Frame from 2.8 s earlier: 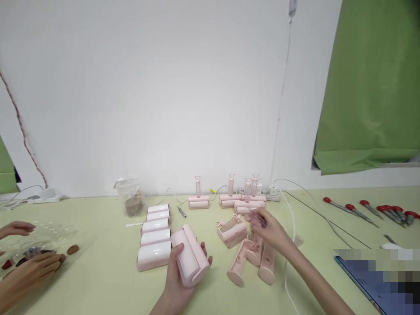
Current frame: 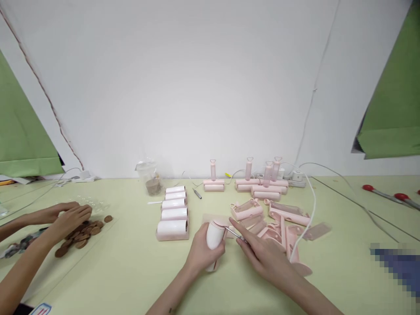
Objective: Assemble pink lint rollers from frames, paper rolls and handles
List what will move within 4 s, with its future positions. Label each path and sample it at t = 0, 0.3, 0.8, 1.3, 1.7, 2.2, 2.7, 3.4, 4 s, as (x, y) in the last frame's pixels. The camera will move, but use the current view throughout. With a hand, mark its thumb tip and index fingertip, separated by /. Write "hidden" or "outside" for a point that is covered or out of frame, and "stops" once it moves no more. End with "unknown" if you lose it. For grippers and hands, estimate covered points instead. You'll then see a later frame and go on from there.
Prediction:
thin metal pry tool: (235, 234) (237, 237) (242, 225) (278, 203) (249, 224) (238, 237) (238, 236) (248, 218) (228, 191)
white paper roll: (213, 240) (214, 239) (219, 245) (206, 234) (212, 229) (211, 230) (212, 230) (209, 227) (217, 208)
pink roller frame: (222, 236) (223, 237) (232, 258) (259, 221) stops
left hand: (224, 239)/(222, 228) (228, 235)/(219, 231) (233, 239)/(222, 230) (214, 220)/(205, 221) (219, 229)/(212, 222) (219, 230)/(213, 223) (220, 232)/(213, 225) (217, 228)/(209, 220) (220, 213)/(215, 198)
right hand: (241, 241)/(230, 218) (238, 240)/(230, 228) (238, 234)/(236, 217) (269, 201)/(267, 205) (250, 224)/(241, 219) (242, 239)/(231, 233) (243, 237)/(233, 232) (250, 220)/(244, 218) (222, 200)/(222, 203)

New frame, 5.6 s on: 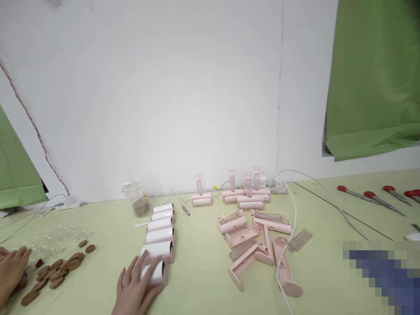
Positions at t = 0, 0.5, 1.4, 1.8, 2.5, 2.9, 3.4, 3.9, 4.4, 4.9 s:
thin metal pry tool: hidden hidden (213, 227) (213, 225) (208, 234) (211, 241) (219, 228) (226, 216) (233, 205) (238, 246)
white paper roll: (152, 272) (144, 267) stops
translucent roller cover: (155, 283) (146, 279) stops
pink roller frame: (201, 197) (201, 197) (208, 248) (205, 247) hidden hidden (216, 252) (215, 247) (206, 218) (210, 265)
white paper roll: hidden hidden hidden hidden hidden hidden hidden (215, 257) (204, 226) (197, 271)
translucent roller cover: (202, 203) (202, 203) (208, 262) (203, 265) hidden hidden (210, 271) (212, 263) (196, 243) (196, 243)
pink handle with loop: (199, 183) (199, 183) (200, 227) (195, 225) (217, 232) (219, 228) (244, 206) hidden hidden hidden
translucent handle sleeve: (199, 188) (199, 188) (201, 235) (197, 234) hidden hidden (210, 238) (213, 233) (217, 211) (224, 261)
left hand: (153, 280)/(158, 260) (197, 200)/(189, 192) (209, 229)/(208, 240) (206, 229)/(202, 241) (222, 241)/(225, 247) (227, 253)/(226, 259) (223, 248)/(215, 233) (209, 265)/(201, 243) (202, 252)/(191, 231) (207, 253)/(213, 263)

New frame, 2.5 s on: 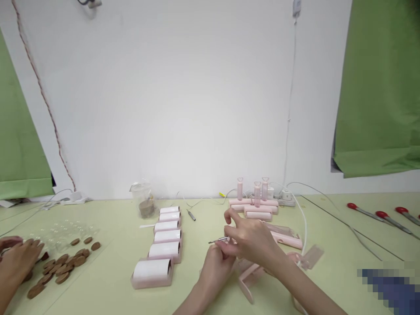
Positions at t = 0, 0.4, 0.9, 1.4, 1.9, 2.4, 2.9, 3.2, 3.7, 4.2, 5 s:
thin metal pry tool: (220, 240) (224, 247) (232, 234) (239, 223) (246, 212) (251, 254) (287, 234) (262, 231) (224, 257) (223, 257) (227, 261)
pink roller frame: hidden hidden (225, 260) (222, 255) (218, 223) (219, 273) (212, 292) (219, 275) (215, 270) (218, 274) (226, 286)
white paper roll: hidden hidden hidden (223, 266) (217, 231) (207, 278) (199, 292) (208, 277) (205, 271) (208, 273) (213, 272)
translucent roller cover: hidden hidden (227, 275) (227, 269) (214, 248) stops
pink handle with loop: (229, 238) (231, 234) (254, 215) hidden hidden hidden hidden hidden hidden hidden hidden
translucent handle sleeve: hidden hidden (220, 244) (222, 240) (229, 217) (234, 269) (258, 240) hidden hidden hidden hidden
left hand: (233, 249)/(236, 255) (238, 261)/(237, 267) (235, 256)/(225, 240) (218, 273)/(208, 250) (210, 259)/(198, 237) (217, 259)/(223, 271) (209, 270)/(223, 285) (211, 257)/(213, 256) (215, 257)/(206, 249) (220, 264)/(218, 255) (226, 260)/(217, 255)
right hand: (220, 236)/(233, 238) (222, 238)/(237, 242) (256, 216)/(252, 213) unknown

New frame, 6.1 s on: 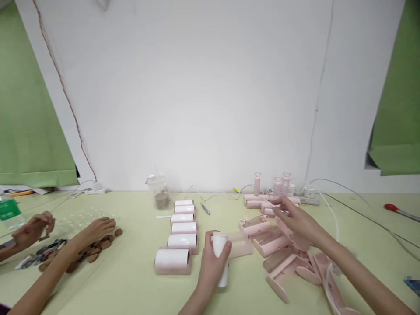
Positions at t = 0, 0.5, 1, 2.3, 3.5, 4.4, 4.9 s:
thin metal pry tool: (279, 207) (240, 237) (241, 238) (251, 201) (351, 178) (286, 191) (264, 238)
white paper roll: (220, 258) (216, 257) (216, 257) hidden (235, 241) (217, 222) (217, 222)
translucent roller cover: (238, 246) (238, 246) (238, 246) (238, 246) (238, 252) (217, 230) (217, 230)
pink roller frame: (275, 205) (275, 205) (275, 205) (275, 205) (275, 205) (259, 202) (234, 285)
translucent roller cover: (272, 212) (272, 212) (272, 212) (272, 212) (272, 212) (261, 210) (226, 292)
pink handle with loop: (278, 186) (278, 186) (278, 186) (278, 186) (278, 186) (279, 193) (236, 234)
translucent handle sleeve: (277, 192) (277, 192) (277, 192) (277, 192) (277, 192) (271, 197) (234, 250)
right hand: (272, 210)/(270, 209) (243, 239)/(238, 240) (249, 240)/(244, 245) (256, 206)/(251, 208) (334, 185)/(326, 190) (275, 196)/(274, 196) (262, 246)/(257, 242)

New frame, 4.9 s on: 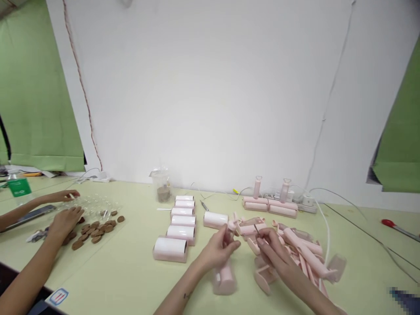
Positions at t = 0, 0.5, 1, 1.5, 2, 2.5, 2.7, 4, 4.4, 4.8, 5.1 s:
thin metal pry tool: (259, 234) hidden hidden hidden hidden hidden hidden (251, 233) (266, 233) (280, 221) (275, 216)
pink roller frame: (226, 276) (221, 275) (220, 261) (224, 257) (239, 251) (237, 241) (229, 222) (234, 245) (233, 245) (232, 249) (233, 253)
white paper roll: hidden hidden hidden hidden (240, 263) (237, 250) (230, 230) (225, 246) (225, 243) (228, 255) (229, 261)
translucent roller cover: (219, 280) (217, 256) (220, 252) (220, 249) (245, 262) (241, 250) (232, 232) stops
pink handle with loop: (232, 229) (260, 253) (263, 265) (274, 269) hidden hidden hidden hidden hidden hidden hidden
translucent handle sleeve: (229, 243) (245, 261) (247, 271) (251, 277) (232, 233) (237, 223) (239, 214) (246, 235) (247, 234) (252, 230) (251, 237)
left hand: (239, 245)/(239, 239) (247, 268)/(245, 268) (249, 277)/(247, 279) (248, 286)/(246, 283) (236, 246)/(228, 224) (232, 252)/(218, 221) (226, 243)/(214, 218) (236, 242)/(241, 237) (234, 238)/(238, 247) (241, 249)/(224, 228) (250, 265)/(239, 247)
right hand: (256, 242)/(252, 238) (257, 260)/(255, 235) (255, 263)/(254, 254) (261, 256)/(275, 264) (265, 227)/(275, 225) (237, 228)/(240, 217) (242, 208)/(243, 205) (246, 224)/(249, 233) (243, 223)/(252, 233) (255, 204)/(255, 216) (251, 210)/(264, 224)

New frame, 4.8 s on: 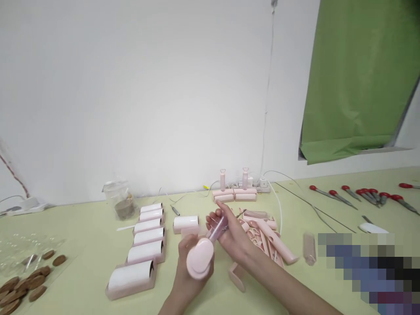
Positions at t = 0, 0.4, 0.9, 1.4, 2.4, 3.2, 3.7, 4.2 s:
thin metal pry tool: (240, 214) (236, 210) (241, 212) (243, 211) (249, 215) (244, 230) hidden hidden
pink roller frame: (201, 255) (202, 260) (206, 249) (204, 251) (209, 251) (240, 287) (222, 276) (208, 267)
white paper roll: (196, 267) (197, 274) (195, 257) (193, 257) (199, 257) (226, 294) (224, 282) (223, 272)
translucent handle sleeve: (219, 229) (219, 237) (217, 240) (219, 245) (227, 253) (237, 247) (250, 239) (261, 231)
left hand: (209, 253)/(192, 235) (219, 268)/(207, 252) (203, 239)/(205, 241) (197, 237)/(210, 250) (204, 238)/(215, 247) (232, 301)/(227, 267) unknown
right hand: (217, 202)/(219, 214) (214, 209)/(227, 221) (216, 206)/(227, 222) (213, 215)/(229, 231) (220, 218)/(239, 237) (223, 257)/(233, 260) unknown

